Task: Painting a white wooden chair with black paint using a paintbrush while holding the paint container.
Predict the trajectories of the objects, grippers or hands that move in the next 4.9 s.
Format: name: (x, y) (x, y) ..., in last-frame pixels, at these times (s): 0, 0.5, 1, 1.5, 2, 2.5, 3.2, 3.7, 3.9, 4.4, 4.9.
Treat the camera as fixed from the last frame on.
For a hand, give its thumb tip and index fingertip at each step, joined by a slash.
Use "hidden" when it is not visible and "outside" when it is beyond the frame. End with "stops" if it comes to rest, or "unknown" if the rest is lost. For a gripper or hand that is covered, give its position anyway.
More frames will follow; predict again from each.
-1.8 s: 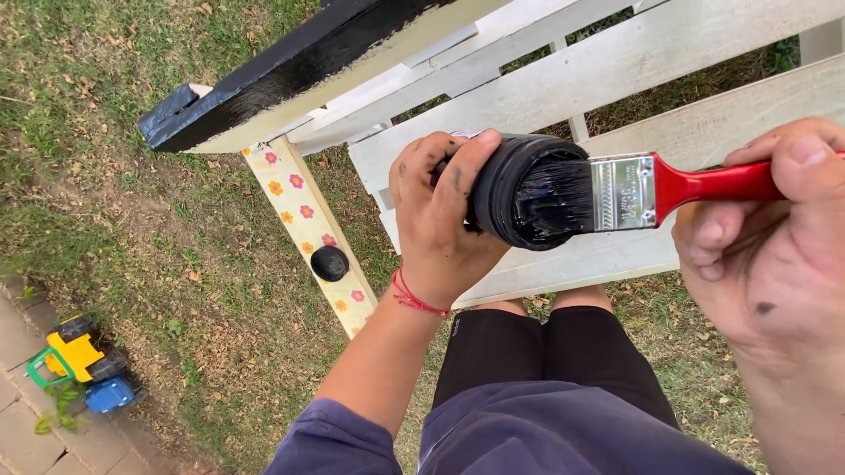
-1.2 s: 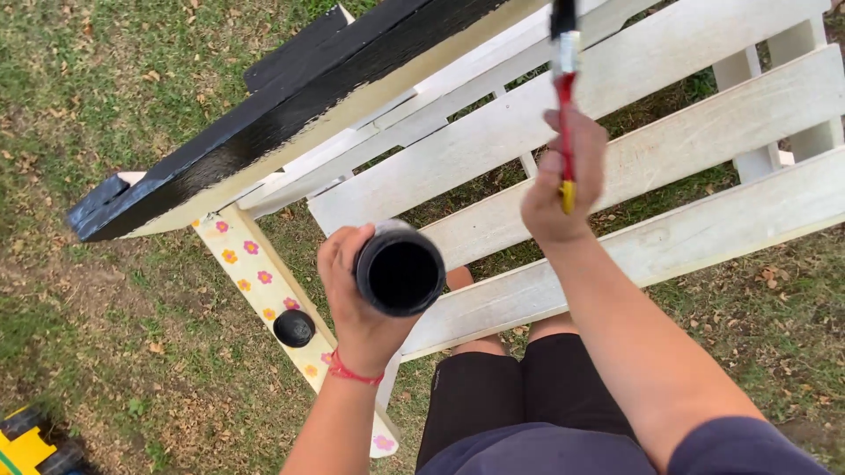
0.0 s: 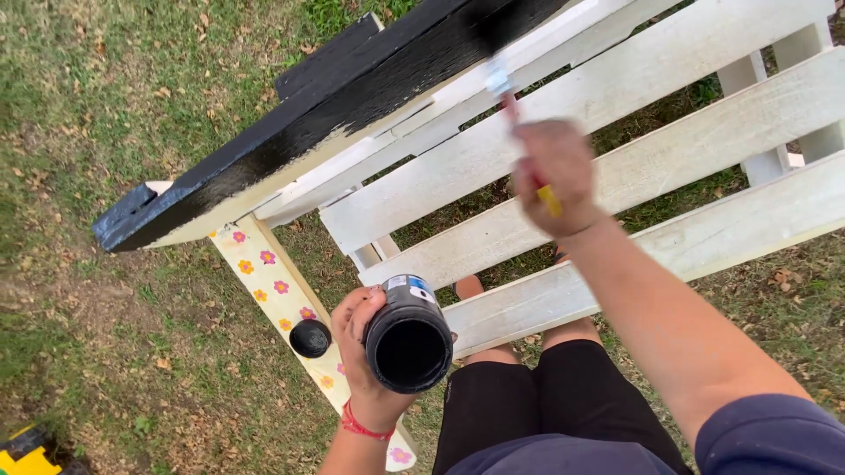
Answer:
black paint jar: (408, 336) (424, 334) (426, 338) (426, 343) (420, 346) (421, 343) (435, 338) (444, 333) (458, 325) (526, 306) (593, 306)
red-handled paintbrush: (510, 106) (685, 57) (460, 159) (441, 143) (688, 43) (528, 150) (555, 109) (634, 47) (655, 65) outside outside
left hand: (449, 347)/(378, 299) (466, 339)/(398, 295) (473, 343)/(398, 295) (472, 350)/(398, 299) (463, 351)/(394, 307) (466, 347)/(396, 302) (481, 344)/(413, 296) (488, 339)/(422, 291) (502, 331)/(435, 280) (568, 316)/(501, 256) (629, 316)/(573, 251)
right hand: (525, 154)/(516, 158) (690, 116)/(690, 81) (481, 200)/(466, 188) (444, 198)/(435, 180) (705, 95)/(681, 84) (543, 188)/(521, 190) (581, 148)/(558, 135) (648, 93)/(620, 81) (694, 91)/(657, 82) (765, 48)/(734, 49) outside

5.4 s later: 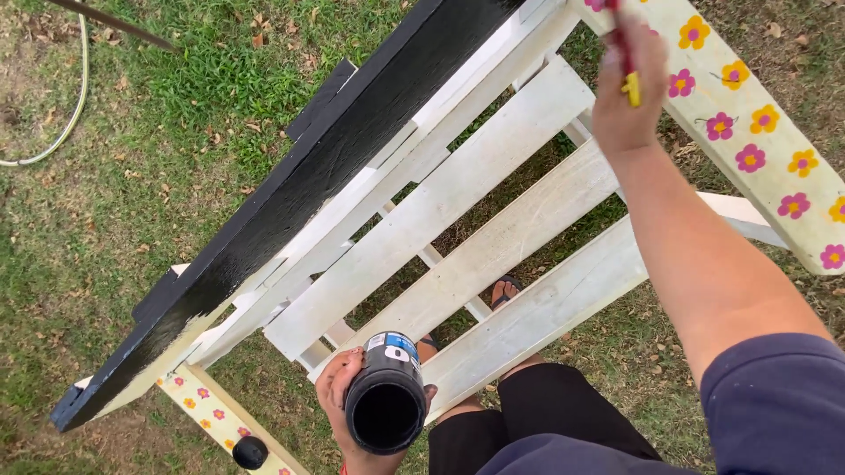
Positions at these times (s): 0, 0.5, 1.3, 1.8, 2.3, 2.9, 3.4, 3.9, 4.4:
black paint jar: (387, 395) (377, 411) (375, 416) (394, 392) (389, 376) (390, 372) (398, 369) stops
red-handled paintbrush: (617, 16) (484, 123) (660, 17) outside outside outside outside outside outside
left hand: (432, 391)/(355, 360) (420, 406)/(348, 381) (421, 415)/(345, 382) (439, 391)/(365, 356) (434, 376)/(359, 339) (437, 373)/(362, 336) (442, 369)/(367, 333) (443, 368)/(372, 331) (447, 371)/(375, 334)
right hand: (614, 46)/(607, 10) (492, 164)/(485, 155) (679, 21)/(657, 19) (677, 15)/outside (686, 12)/outside outside (687, 2)/outside outside outside

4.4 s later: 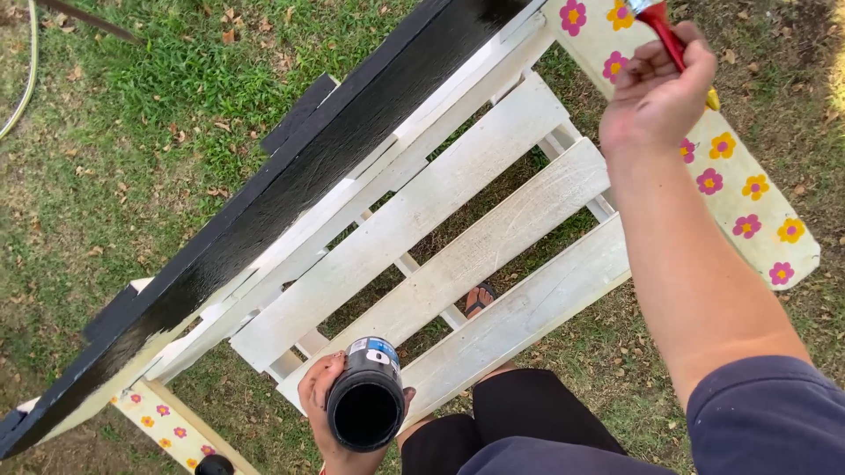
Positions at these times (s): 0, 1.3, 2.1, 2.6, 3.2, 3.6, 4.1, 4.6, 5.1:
black paint jar: (367, 396) outside outside outside outside outside outside outside outside
red-handled paintbrush: (656, 20) (300, 277) (276, 309) (257, 323) (213, 370) (261, 320) (260, 297) (224, 340) (167, 369)
left hand: (411, 395)/(338, 360) outside outside outside outside outside outside outside outside
right hand: (689, 48)/(676, 28) (327, 295)/(315, 287) (299, 325)/(291, 317) (280, 338)/(269, 331) (241, 383)/(232, 390) (275, 354)/(275, 342) (278, 319)/(278, 315) (252, 359)/(228, 368) (180, 403)/(180, 389)

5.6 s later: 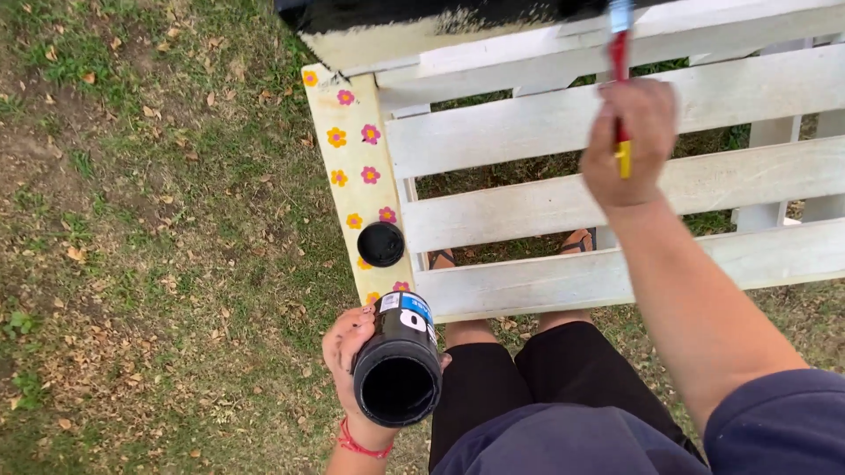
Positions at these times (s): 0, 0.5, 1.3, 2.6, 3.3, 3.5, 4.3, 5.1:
black paint jar: (397, 362) (366, 370) (368, 366) (368, 366) (373, 362) (374, 365) (377, 373) (426, 348)
red-handled paintbrush: (619, 55) (434, 133) (429, 135) (554, 82) (672, 76) (524, 83) (603, 52) (824, 57)
left hand: (446, 360)/(368, 324) (413, 368)/(337, 336) (417, 365)/(340, 332) (417, 363)/(337, 332) (424, 358)/(340, 327) (424, 362)/(346, 330) (425, 370)/(345, 340) (471, 344)/(389, 314)
right hand: (615, 104)/(598, 98) (451, 170)/(437, 165) (436, 176)/(433, 184) (572, 113)/(570, 108) (635, 126)/(645, 120) (510, 132)/(507, 136) (626, 111)/(613, 111) (785, 110)/(781, 111)

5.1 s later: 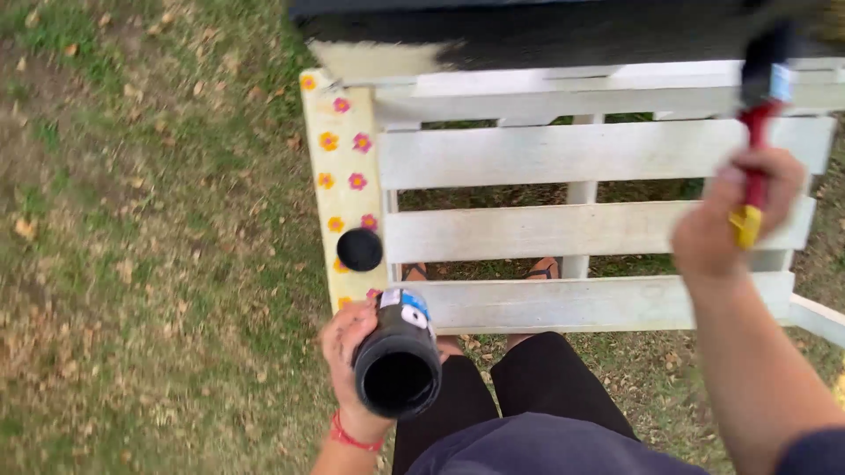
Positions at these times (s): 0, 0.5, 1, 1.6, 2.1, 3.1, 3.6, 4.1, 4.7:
black paint jar: (397, 355) (338, 295) (319, 306) (328, 302) (335, 297) (311, 331) (292, 336) stops
red-handled paintbrush: (758, 128) (619, 231) (467, 343) (409, 348) (445, 263) (449, 95) (437, 113) (409, 142) (429, 103)
left hand: (440, 354)/(365, 319) (349, 287)/(304, 277) (323, 298)/(305, 290) (322, 301)/(320, 288) (323, 287)/(308, 274) (335, 324)/(274, 308) (317, 331)/(253, 318) stops

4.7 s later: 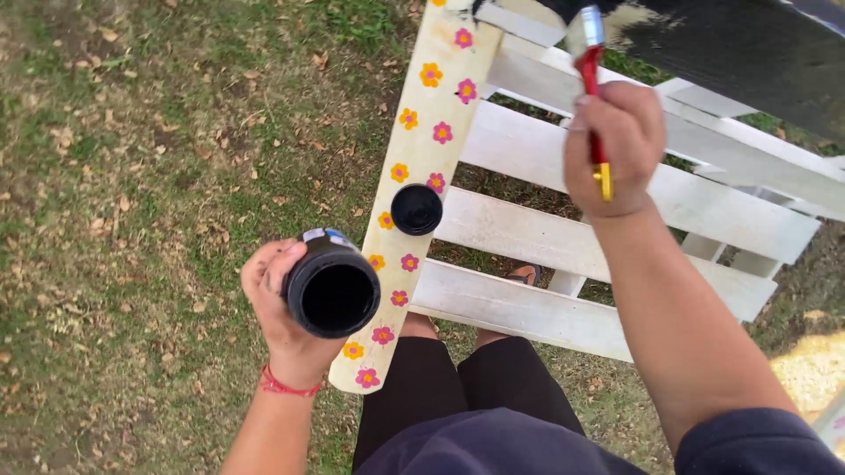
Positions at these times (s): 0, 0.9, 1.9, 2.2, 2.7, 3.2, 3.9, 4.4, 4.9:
black paint jar: (331, 285) (329, 297) (394, 292) (424, 294) (428, 312) (410, 315) (384, 300) (354, 298) (344, 298)
red-handled paintbrush: (590, 77) (595, 106) (624, 108) outside (741, 127) (747, 24) (574, 80) (567, 100) (526, 95)
left hand: (356, 284)/(299, 254) (363, 300)/(298, 261) (430, 305)/(367, 254) (459, 300)/(404, 252) (466, 317)/(408, 269) (450, 319)/(383, 271) (397, 291)/(356, 262) (391, 306)/(323, 261) (363, 281)/(316, 258)
right hand: (578, 119)/(577, 119) (582, 156)/(578, 153) (626, 144)/(618, 151) outside/(840, 222) (731, 164)/(717, 169) (831, 45)/(765, 65) (574, 119)/(561, 110) (572, 135)/(549, 159) (518, 136)/(509, 125)

